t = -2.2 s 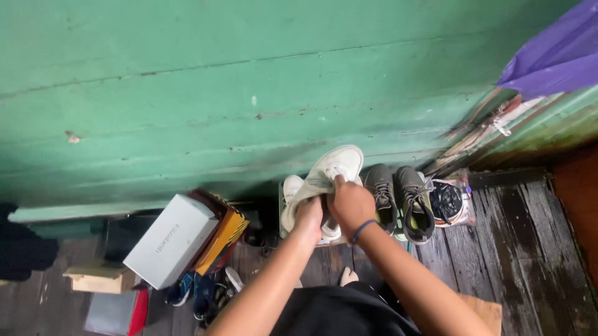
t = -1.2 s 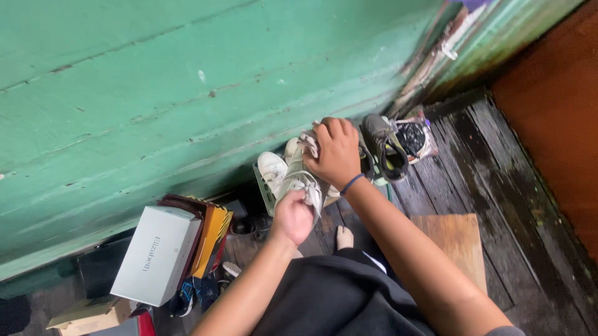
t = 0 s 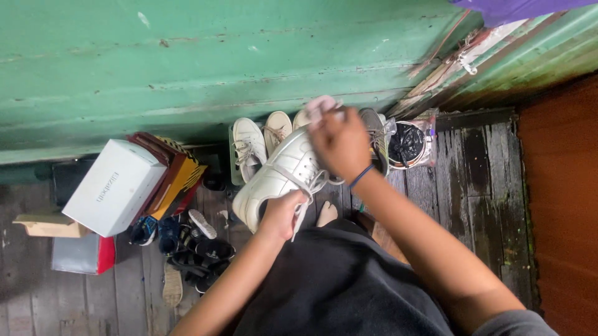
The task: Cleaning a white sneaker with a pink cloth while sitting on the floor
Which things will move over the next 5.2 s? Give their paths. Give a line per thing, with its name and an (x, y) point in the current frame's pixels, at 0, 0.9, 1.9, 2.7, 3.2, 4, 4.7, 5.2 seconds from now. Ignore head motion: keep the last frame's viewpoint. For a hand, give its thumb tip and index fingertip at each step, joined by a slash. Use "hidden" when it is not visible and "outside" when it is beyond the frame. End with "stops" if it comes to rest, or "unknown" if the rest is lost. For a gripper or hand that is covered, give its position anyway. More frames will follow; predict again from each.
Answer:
white sneaker: (283, 175) (284, 160) (262, 182) (268, 149) (259, 156) (249, 131) (261, 137) (299, 152)
pink cloth: (320, 112) (244, 178) (275, 119) (248, 147) (283, 94) (245, 162) (287, 147) (340, 125)
left hand: (303, 196)/(307, 194) (294, 188)/(297, 172) (296, 195)/(299, 178) (264, 185)/(269, 171) (252, 183)/(262, 156) (230, 167)/(243, 153) (244, 169)/(256, 154) (322, 195)/(326, 184)
right hand: (320, 126)/(324, 115) (252, 194)/(247, 175) (276, 130)/(283, 116) (258, 168)/(252, 143) (281, 114)/(295, 96) (254, 189)/(252, 161) (280, 179)/(294, 145) (326, 123)/(329, 101)

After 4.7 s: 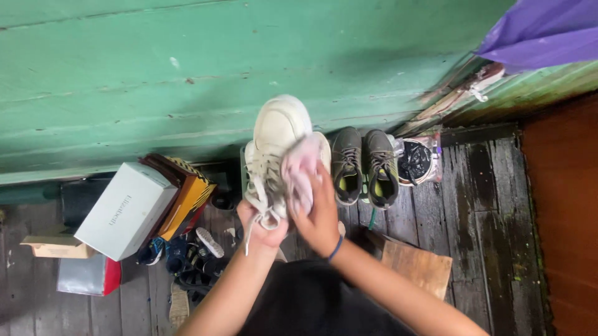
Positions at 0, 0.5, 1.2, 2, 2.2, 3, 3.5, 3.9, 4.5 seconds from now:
white sneaker: (274, 159) (311, 173) (296, 199) (271, 190) (268, 167) (266, 156) (263, 175) (292, 187) (281, 162)
pink cloth: (301, 171) (351, 147) (297, 135) (269, 150) (254, 194) (258, 174) (265, 168) (295, 114) (282, 130)
left hand: (258, 190)/(269, 175) (334, 215)/(337, 204) (271, 195)/(299, 179) (231, 184)/(264, 163) (216, 182)/(254, 169) (215, 177)/(256, 158) (220, 190)/(253, 168) (255, 193)/(286, 165) (251, 172)/(273, 146)
right hand: (295, 202)/(308, 169) (338, 145)/(340, 123) (303, 159)/(301, 133) (268, 188)/(258, 164) (258, 229)/(245, 204) (258, 215)/(254, 184) (267, 204)/(261, 174) (289, 153)/(294, 115) (283, 161)/(286, 121)

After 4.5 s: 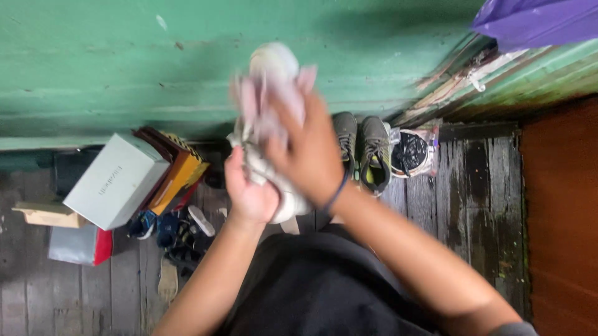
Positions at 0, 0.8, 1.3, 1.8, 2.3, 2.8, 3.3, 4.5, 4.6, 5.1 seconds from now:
white sneaker: (268, 140) (289, 133) (283, 149) (294, 168) (301, 164) (308, 152) (303, 157) (272, 126) (292, 126) (246, 118)
pink cloth: (269, 105) (291, 114) (311, 108) (309, 97) (272, 123) (255, 155) (337, 83) (284, 161) (294, 128) (263, 171)
left hand: (236, 148)/(260, 122) (267, 148)/(287, 127) (310, 180)/(316, 164) (321, 195)/(326, 175) (330, 199)/(332, 188) (291, 164)/(279, 152) (320, 198)/(326, 189) (253, 159)/(267, 139) (262, 162)/(277, 137) (218, 127)/(263, 103)
right hand: (270, 138)/(273, 94) (289, 150)/(295, 106) (305, 155)/(301, 121) (298, 121)/(297, 106) (285, 155)/(269, 141) (274, 185)/(253, 163) (337, 113)/(346, 89) (287, 209)/(275, 173) (293, 163)/(290, 120) (282, 210)/(264, 174)

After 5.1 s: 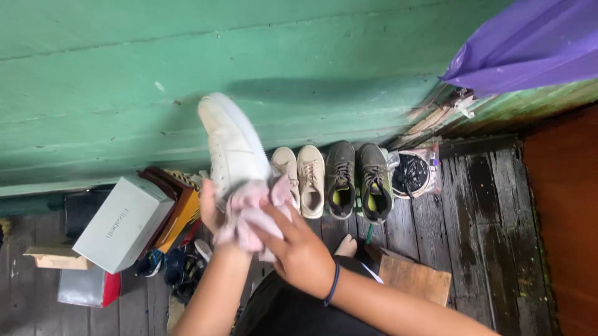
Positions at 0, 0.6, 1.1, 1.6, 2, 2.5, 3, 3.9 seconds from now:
white sneaker: (236, 163) (236, 149) (278, 183) (209, 145) (241, 156) (214, 151) (236, 174) (267, 184)
pink cloth: (254, 213) (255, 174) (272, 103) (251, 185) (268, 146) (287, 173) (269, 172) (292, 142)
left hand: (210, 173)/(251, 150) (209, 170)/(233, 151) (254, 194)/(267, 170) (191, 178)/(225, 152) (213, 205)/(228, 166) (231, 209)/(244, 174) (225, 185)/(261, 166) (261, 185)/(282, 173)
right hand: (274, 249)/(255, 216) (267, 206)/(263, 172) (273, 122)/(274, 93) (255, 231)/(254, 197) (263, 182)/(272, 151) (282, 206)/(288, 176) (283, 202)/(275, 176) (291, 169)/(297, 146)

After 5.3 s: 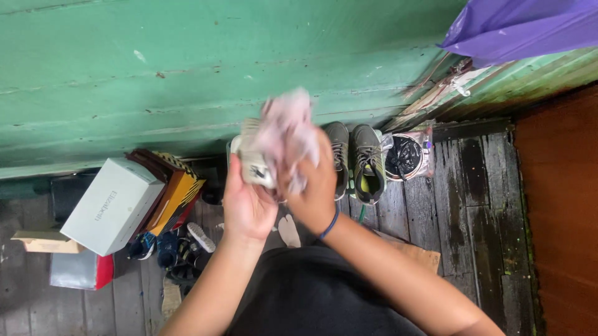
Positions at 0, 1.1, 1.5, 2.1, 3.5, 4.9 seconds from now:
white sneaker: (260, 157) (271, 155) (285, 156) (245, 169) (255, 168) (257, 167)
pink cloth: (289, 135) (260, 154) (246, 148) (278, 130) (328, 107) (295, 157)
left hand: (234, 153)/(257, 137) (214, 160)/(252, 141) (233, 174)/(262, 144) (208, 193)/(244, 149) (193, 211)/(231, 163) (195, 184)/(230, 150)
right hand: (289, 162)/(290, 148) (278, 183)/(271, 166) (253, 175)/(244, 152) (274, 149)/(277, 134) (324, 115)/(331, 111) (301, 182)/(298, 155)

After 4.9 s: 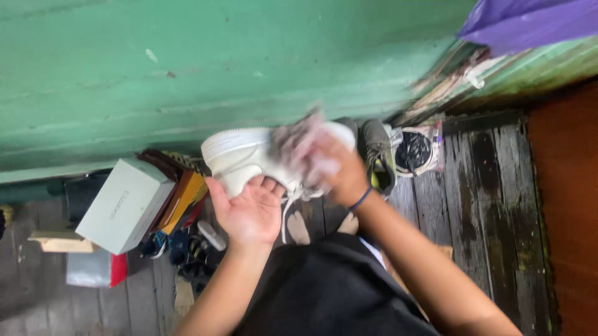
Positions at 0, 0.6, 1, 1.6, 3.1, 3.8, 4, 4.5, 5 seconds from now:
white sneaker: (266, 161) (261, 146) (279, 158) (276, 178) (262, 170) (270, 168) (274, 167) (274, 165) (262, 172)
pink cloth: (304, 149) (357, 116) (357, 118) (291, 114) (289, 93) (221, 163) (211, 186) (217, 160) (304, 82)
left hand: (206, 179)/(239, 145) (180, 172)/(220, 143) (263, 169)/(273, 163) (268, 196)/(286, 176) (286, 194)/(288, 183) (294, 206)/(294, 201) (294, 203)/(293, 188) (294, 190)/(291, 183) (287, 197)/(291, 177)
right hand: (311, 174)/(306, 147) (337, 140)/(344, 119) (342, 139)/(347, 117) (283, 141)/(283, 125) (282, 122)/(278, 104) (234, 200)/(227, 191) (220, 214)/(214, 200) (220, 195)/(206, 186) (293, 97)/(302, 93)

